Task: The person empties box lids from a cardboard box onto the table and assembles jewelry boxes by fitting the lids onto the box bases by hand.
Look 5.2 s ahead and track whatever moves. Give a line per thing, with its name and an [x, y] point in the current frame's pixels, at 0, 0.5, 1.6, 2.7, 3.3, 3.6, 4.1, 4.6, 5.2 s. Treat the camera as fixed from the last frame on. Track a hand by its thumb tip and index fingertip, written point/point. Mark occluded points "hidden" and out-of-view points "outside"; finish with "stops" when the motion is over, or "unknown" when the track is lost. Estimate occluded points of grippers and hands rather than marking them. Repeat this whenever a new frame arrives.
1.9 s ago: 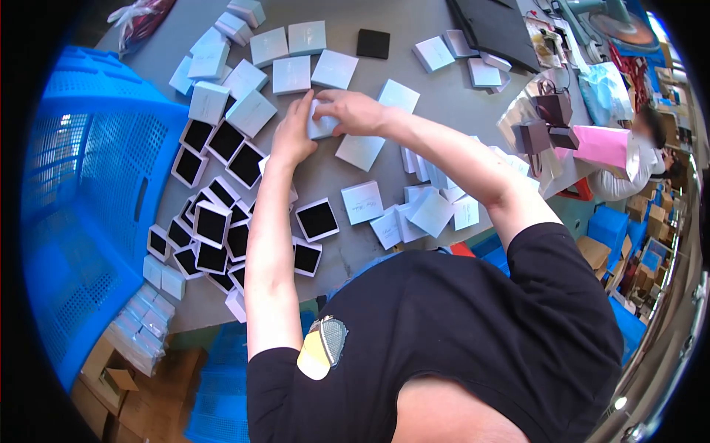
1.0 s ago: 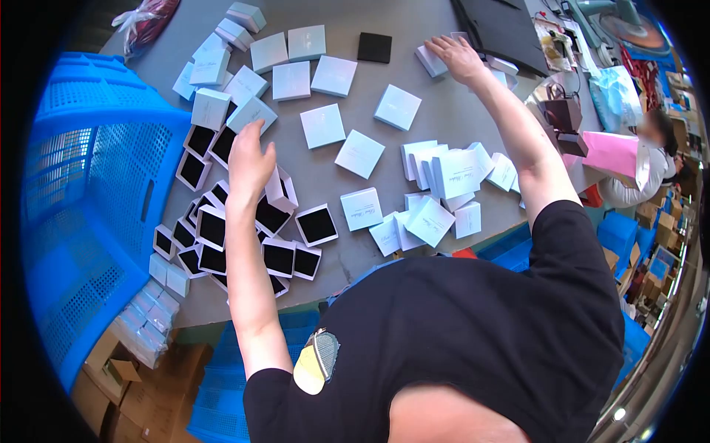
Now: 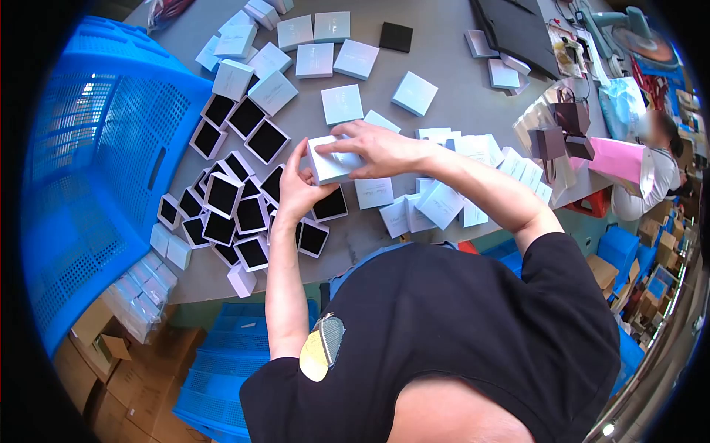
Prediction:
white square box lid: [335, 157] [314, 158] [317, 141] stops
box base with black insert: [322, 168] [307, 161] hidden hidden hidden hidden hidden hidden hidden
white square box lid: [504, 74] [504, 74] [501, 71] [328, 201] [328, 200] [330, 197] stops
white square box lid: [515, 63] [515, 63] [515, 63] [515, 63] [515, 63] [515, 63] [511, 67] [509, 87] [348, 184]
left hand: [337, 182]/[307, 138] [327, 173]/[297, 147] [312, 146]/[292, 127] [318, 219]/[299, 184] [324, 212]/[314, 195] [321, 207]/[313, 197] [317, 243]/[305, 227] [318, 251]/[311, 246] [322, 257]/[302, 233]
right hand: [356, 173]/[320, 149] [326, 149]/[319, 119] [488, 76]/[512, 69] [348, 212]/[323, 183] [344, 216]/[321, 188] [344, 208]/[324, 183] [508, 87]/[512, 75] [511, 98]/[513, 80] [359, 203]/[328, 184]

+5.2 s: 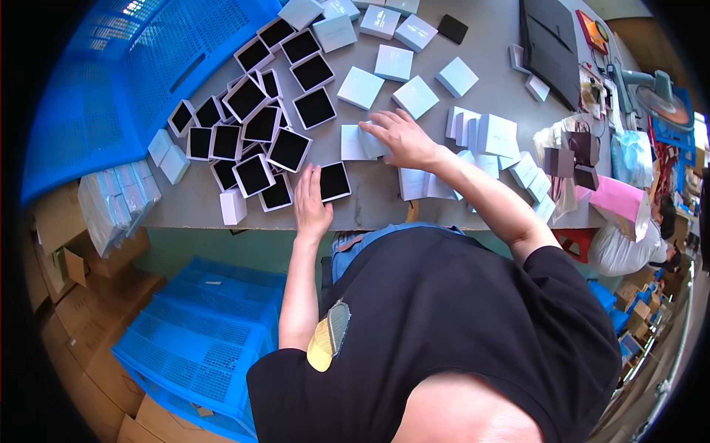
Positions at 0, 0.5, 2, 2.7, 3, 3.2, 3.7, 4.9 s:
white square box lid: [375, 138] [339, 190] [373, 159] stops
white square box lid: [537, 87] [537, 87] [527, 97] [341, 194] [327, 205] [326, 203] [337, 164] [334, 153]
box base with black insert: [275, 193] [275, 193] [282, 195] [321, 207] [318, 212] [322, 208] hidden hidden
white square box lid: [518, 59] [518, 59] [518, 59] [518, 59] [518, 59] [518, 59] [518, 59] [498, 73]
left hand: [327, 202]/[318, 167] [338, 201]/[312, 166] [297, 200]/[277, 199] [335, 215]/[305, 186] [337, 215]/[303, 187] [337, 216]/[306, 187] [339, 189]/[321, 167] [284, 178]/[284, 160]
right hand: [386, 152]/[364, 121] [351, 205]/[328, 176] [521, 103]/[535, 104] [358, 213]/[337, 174] [347, 218]/[320, 194] [343, 212]/[323, 193] [484, 92]/[472, 71] [493, 83]/[510, 66]

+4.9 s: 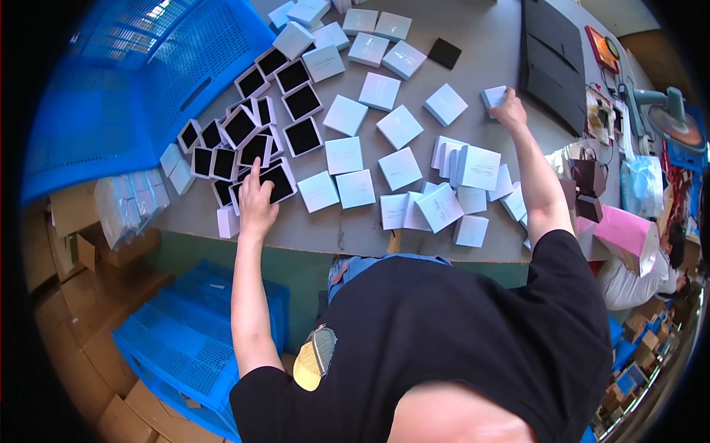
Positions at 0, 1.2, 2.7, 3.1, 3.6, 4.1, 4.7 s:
white square box lid: [495, 99] [292, 233] [298, 193] stops
box base with black insert: [276, 182] [283, 235] hidden hidden hidden hidden hidden
small pale pink box: [227, 221] [227, 221] [228, 220] [214, 217] [170, 180] [173, 194] [178, 212]
left hand: [271, 202]/[269, 186] [298, 241]/[276, 209] [230, 232]/[209, 208] [212, 229]/[208, 214] [185, 173]/[162, 164] [185, 156]/[170, 164] [168, 186]/[148, 184]
right hand: [487, 109]/[507, 91] [303, 248]/[279, 220] [407, 304]/[413, 299] [408, 347]/[410, 346] [444, 352]/[446, 352] [415, 352]/[418, 351] [461, 301]/[459, 298]

